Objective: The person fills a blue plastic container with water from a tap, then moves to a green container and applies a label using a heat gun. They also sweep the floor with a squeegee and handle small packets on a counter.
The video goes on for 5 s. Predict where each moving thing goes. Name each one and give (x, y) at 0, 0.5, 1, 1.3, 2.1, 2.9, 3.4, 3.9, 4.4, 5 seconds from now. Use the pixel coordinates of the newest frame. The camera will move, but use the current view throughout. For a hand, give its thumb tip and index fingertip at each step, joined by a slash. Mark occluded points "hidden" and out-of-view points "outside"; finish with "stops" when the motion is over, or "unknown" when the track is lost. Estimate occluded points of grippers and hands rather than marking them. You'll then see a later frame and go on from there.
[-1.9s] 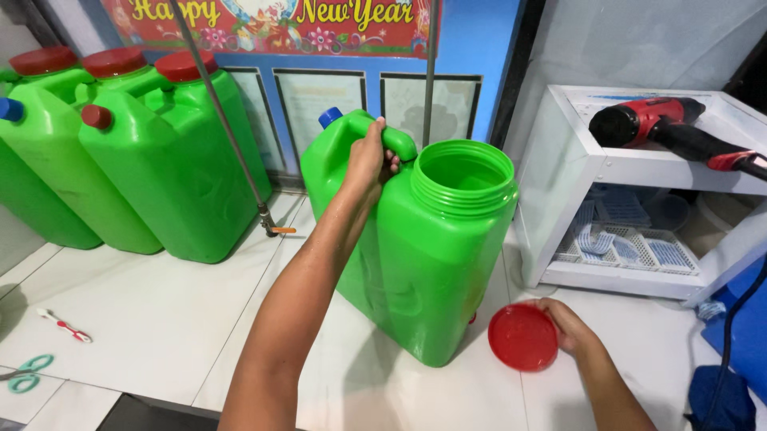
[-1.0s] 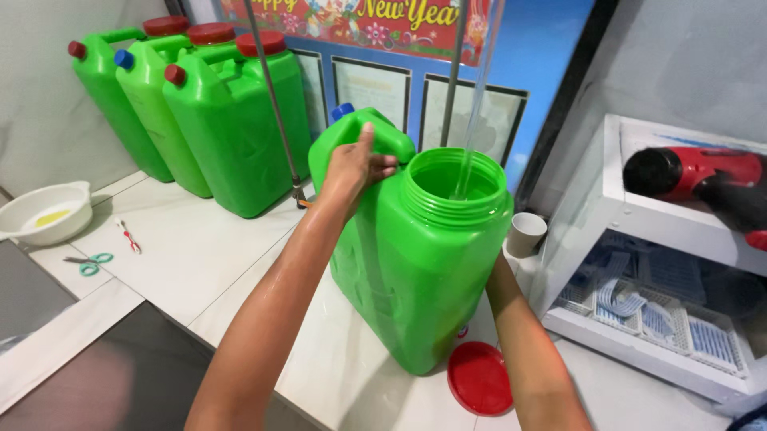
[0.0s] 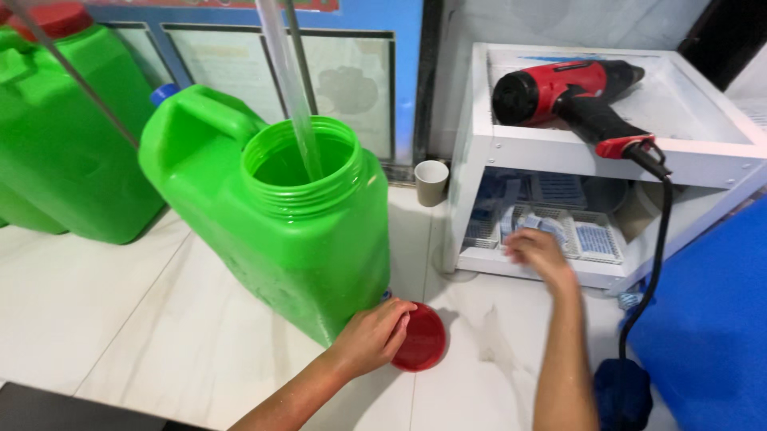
red and black heat gun: (566, 93) (566, 93) (566, 93) (566, 93) (566, 93) (557, 80) (524, 96) (430, 140) (194, 96) (124, 86)
small blue-printed shrink seal: hidden hidden (513, 248) (489, 275) (352, 320) (129, 113) (157, 86) (161, 94) (140, 95) (140, 97)
left hand: (406, 322)/(412, 309) (443, 295)/(445, 287) (500, 266)/(495, 251) (486, 267)/(480, 234) (347, 308)/(343, 303) (139, 95)/(143, 102) (204, 61)/(211, 64) (248, 88)/(248, 61) (232, 98)/(240, 55) (232, 98)/(237, 59)
right hand: (510, 239)/(500, 238) (542, 223)/(546, 218) (519, 257)/(519, 250) (501, 266)/(493, 258) (392, 298)/(381, 285) (543, 73)/(547, 67) (557, 147)/(560, 137) (394, 277)/(398, 247) (188, 168)/(235, 173) (122, 152)/(184, 154)

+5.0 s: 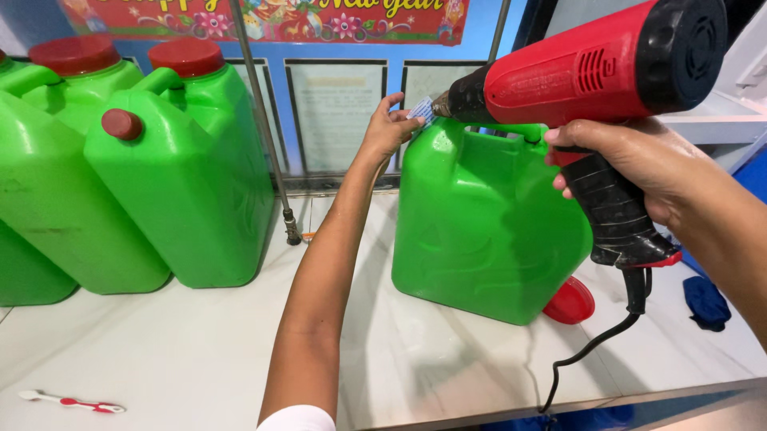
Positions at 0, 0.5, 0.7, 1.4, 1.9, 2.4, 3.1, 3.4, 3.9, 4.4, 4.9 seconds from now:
red and black heat gun: (587, 90) (585, 89) (581, 93) (556, 78) (573, 85) outside outside (651, 77) (593, 98) (606, 101) (606, 101)
left hand: (429, 115)/(406, 86) (431, 116)/(407, 85) (421, 119)/(399, 89) (389, 129)/(377, 98) (356, 146)/(346, 102) (477, 303)/(497, 285) (556, 299)/(549, 287) (529, 306)/(524, 301) (541, 295)/(537, 281) (562, 297)/(560, 284) (568, 298)/(564, 284)
right hand: (552, 138)/(552, 141) (548, 139)/(548, 140) (544, 144)/(543, 144) (527, 127)/(528, 123) (557, 140)/(554, 143) outside (755, 218)/(730, 217) (644, 110)/(648, 99) (600, 118)/(601, 103) (536, 192)/(534, 182) (567, 151)/(562, 146)

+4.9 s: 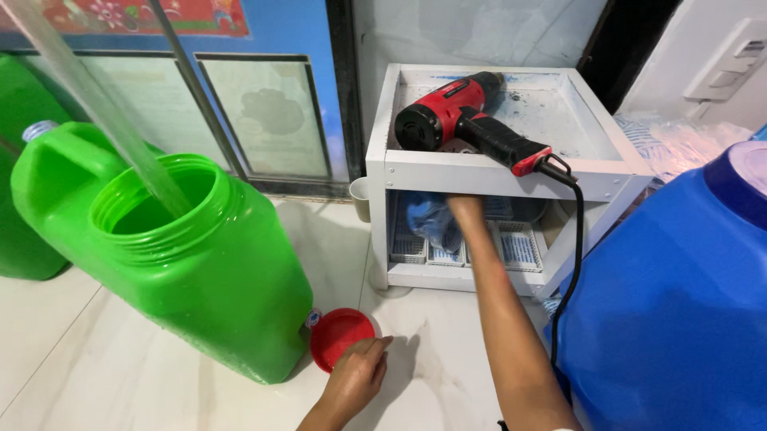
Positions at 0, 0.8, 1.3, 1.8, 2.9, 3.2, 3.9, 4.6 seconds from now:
clear bag of printed seals: hidden hidden hidden hidden hidden hidden (454, 334) (446, 347)
left hand: (383, 360)/(387, 341) (377, 356)/(381, 339) (370, 361)/(374, 343) (364, 359)/(367, 342) (349, 374)/(353, 355) (340, 373)/(341, 356) (421, 326)/(408, 300) (434, 358)/(429, 318)
right hand: (449, 170)/(451, 162) (505, 189)/(510, 180) (424, 222)/(426, 210) (410, 201)/(405, 192) (440, 164)/(441, 167) (441, 160)/(441, 161) (463, 280)/(469, 287) (461, 320)/(460, 314)

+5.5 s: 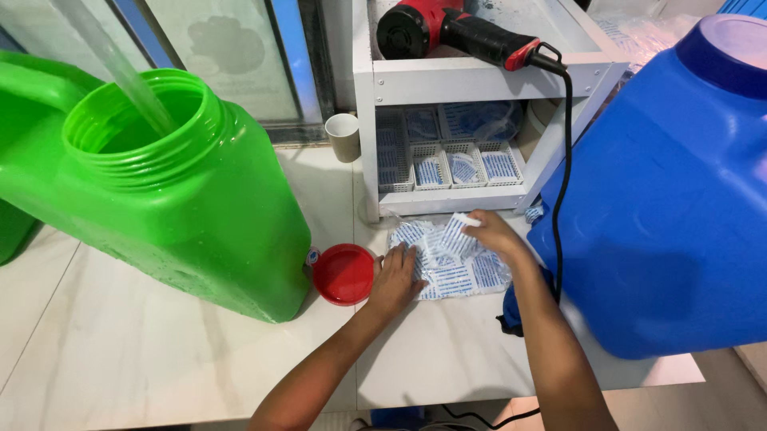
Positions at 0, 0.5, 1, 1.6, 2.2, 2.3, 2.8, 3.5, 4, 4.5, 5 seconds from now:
stack of blue-printed seals: (459, 235) (443, 225) (442, 240) (437, 248) (433, 247) (432, 248) (427, 249) (425, 256) (425, 261) (459, 254) (497, 265)
small blue-printed shrink seal: hidden hidden hidden hidden hidden hidden hidden hidden hidden (467, 189) (496, 165)
left hand: (425, 284)/(412, 247) (436, 231)/(418, 197) (419, 253)/(431, 234) (427, 258)/(429, 232) (425, 238)/(415, 230) (420, 235)/(415, 230) (435, 243)/(420, 234) (419, 238)/(404, 228) (424, 264)/(423, 258) (465, 185)/(462, 180) (497, 165)/(494, 161)
right hand: (460, 226)/(459, 219) (452, 212)/(457, 203) (443, 250)/(457, 227) (444, 263)/(450, 241) (436, 262)/(442, 239) (437, 262)/(442, 241) (438, 259)/(438, 244) (437, 265)/(435, 245) (439, 268)/(433, 251) (468, 266)/(472, 253) (504, 275)/(506, 265)

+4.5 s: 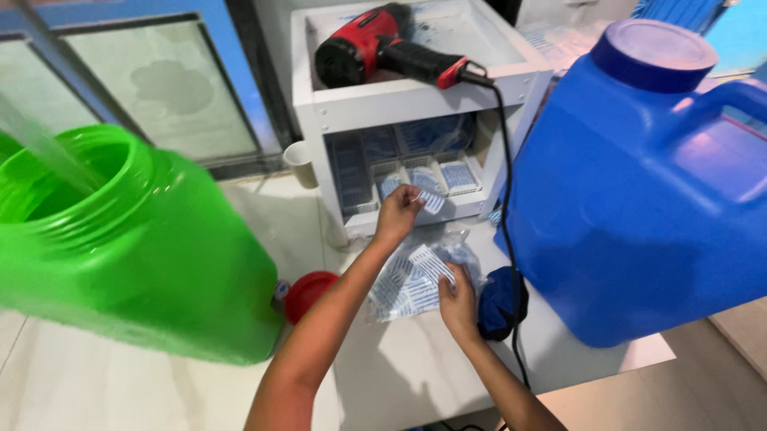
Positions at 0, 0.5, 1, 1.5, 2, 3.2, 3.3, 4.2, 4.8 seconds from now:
stack of blue-printed seals: (431, 265) (470, 271) (463, 236) (418, 221) (387, 185) stops
small blue-printed shrink seal: (429, 201) (455, 174) (459, 177) (459, 177) (459, 177) hidden hidden hidden hidden
stack of blue-printed seals: hidden hidden hidden hidden hidden hidden hidden (440, 230) (428, 284)
left hand: (427, 197)/(424, 192) (456, 173)/(453, 170) (442, 217)/(436, 199) (404, 219)/(406, 203) (379, 169)/(388, 157) (407, 315)/(389, 265) (410, 322)/(392, 265) (407, 282)/(382, 249) (412, 287)/(426, 267)
right hand: (441, 276)/(444, 262) (477, 280)/(479, 269) (464, 249)/(465, 238) (423, 228)/(426, 217) (429, 254)/(423, 252) (417, 279)/(416, 257) (419, 287)/(420, 268) (453, 230)/(449, 218) (440, 289)/(437, 267)

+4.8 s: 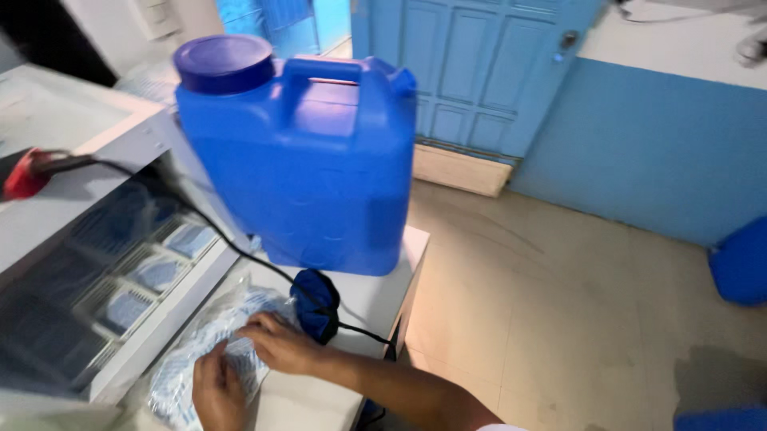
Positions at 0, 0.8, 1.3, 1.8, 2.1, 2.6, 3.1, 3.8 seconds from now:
stack of blue-printed seals: (240, 347) (226, 354) (221, 360) (219, 377) (220, 371) (133, 314) (95, 304) (103, 309)
left hand: (227, 365)/(223, 336) (227, 379)/(216, 341) (217, 381)/(203, 355) (194, 384)/(195, 369) (210, 398)/(201, 362) (122, 382)/(72, 371) outside (235, 399)/(183, 385)
right hand: (249, 342)/(228, 328) (235, 353)/(220, 337) (240, 355)/(216, 342) (230, 359)/(214, 348) (228, 361)/(209, 350) (152, 304)/(130, 291) (97, 316)/(99, 310) (231, 342)/(205, 328)

